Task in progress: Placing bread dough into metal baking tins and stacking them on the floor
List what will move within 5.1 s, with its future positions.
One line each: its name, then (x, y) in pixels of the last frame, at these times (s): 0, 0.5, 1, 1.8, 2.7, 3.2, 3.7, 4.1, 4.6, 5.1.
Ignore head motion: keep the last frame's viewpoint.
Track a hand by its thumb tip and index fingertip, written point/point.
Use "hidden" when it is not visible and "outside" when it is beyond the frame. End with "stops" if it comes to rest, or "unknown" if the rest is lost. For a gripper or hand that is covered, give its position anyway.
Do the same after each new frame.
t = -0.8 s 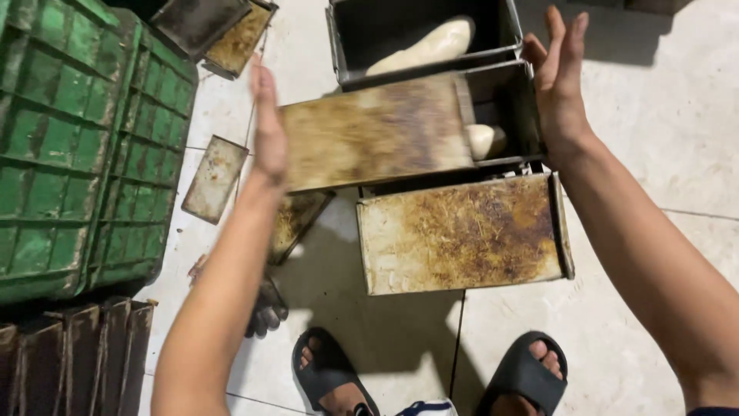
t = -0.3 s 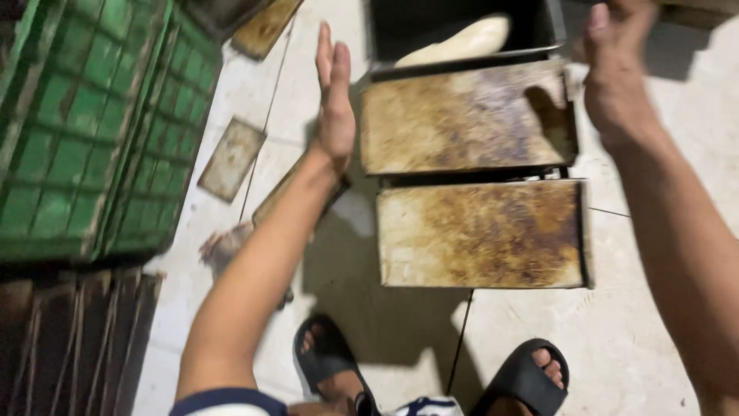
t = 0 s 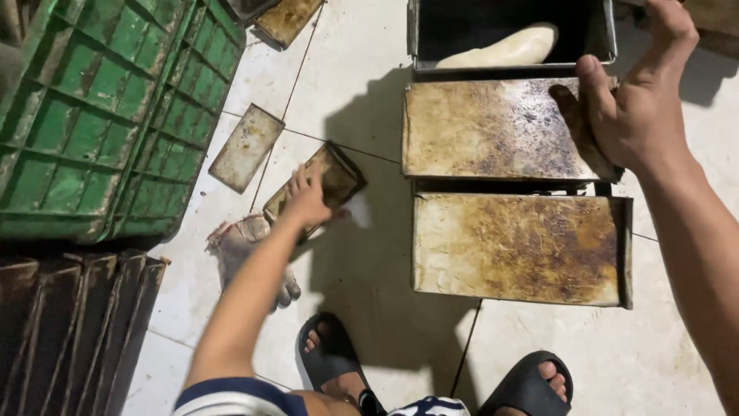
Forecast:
stained metal tin lid: (318, 188) (318, 184) outside outside outside outside outside outside outside outside
left hand: (340, 207)/(315, 156) (326, 216)/(316, 155) (319, 77)/outside (323, 57)/outside (312, 49)/outside (374, 54)/outside (327, 66)/outside (320, 64)/outside (321, 61)/outside (357, 79)/outside
right hand: (594, 53)/outside (610, 71)/(677, 19) unknown

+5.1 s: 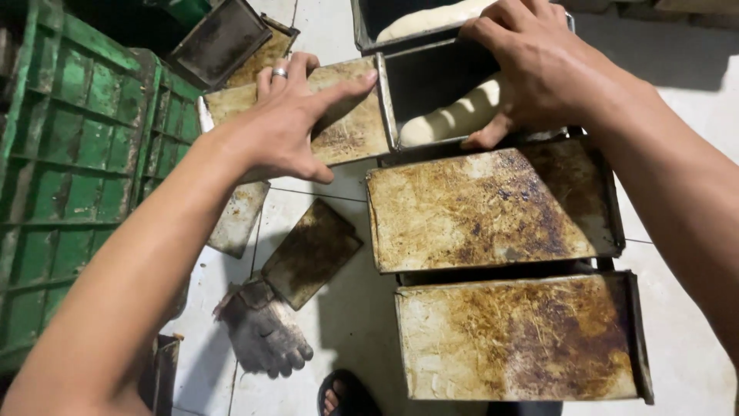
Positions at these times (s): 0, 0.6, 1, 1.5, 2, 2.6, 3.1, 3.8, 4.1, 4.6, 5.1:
stained metal tin lid: (298, 119) (288, 121) (428, 93) (408, 126) stops
stained metal tin lid: (312, 253) (312, 253) (312, 253) (312, 253) (294, 285) (205, 153) (251, 87) (314, 74) (358, 62) (430, 36) (450, 59)
metal loaf tin with dough: (433, 17) (433, 17) (433, 17) (433, 17) (433, 17) (433, 17) (415, 24) (444, 13) (436, 10) (440, 18) (464, 42)
left hand: (326, 181)/(375, 78) (183, 76)/(199, 65) (320, 40)/(292, 17) (305, 92)/(318, 74) (313, 313)/(290, 265) (256, 186)/(169, 90) (271, 150)/(287, 30) (325, 135)/(366, 28) (344, 131)/(391, 2) (381, 20)/outside (397, 41)/(367, 22)
right hand: (476, 161)/(465, 21) outside (602, 3)/outside unknown

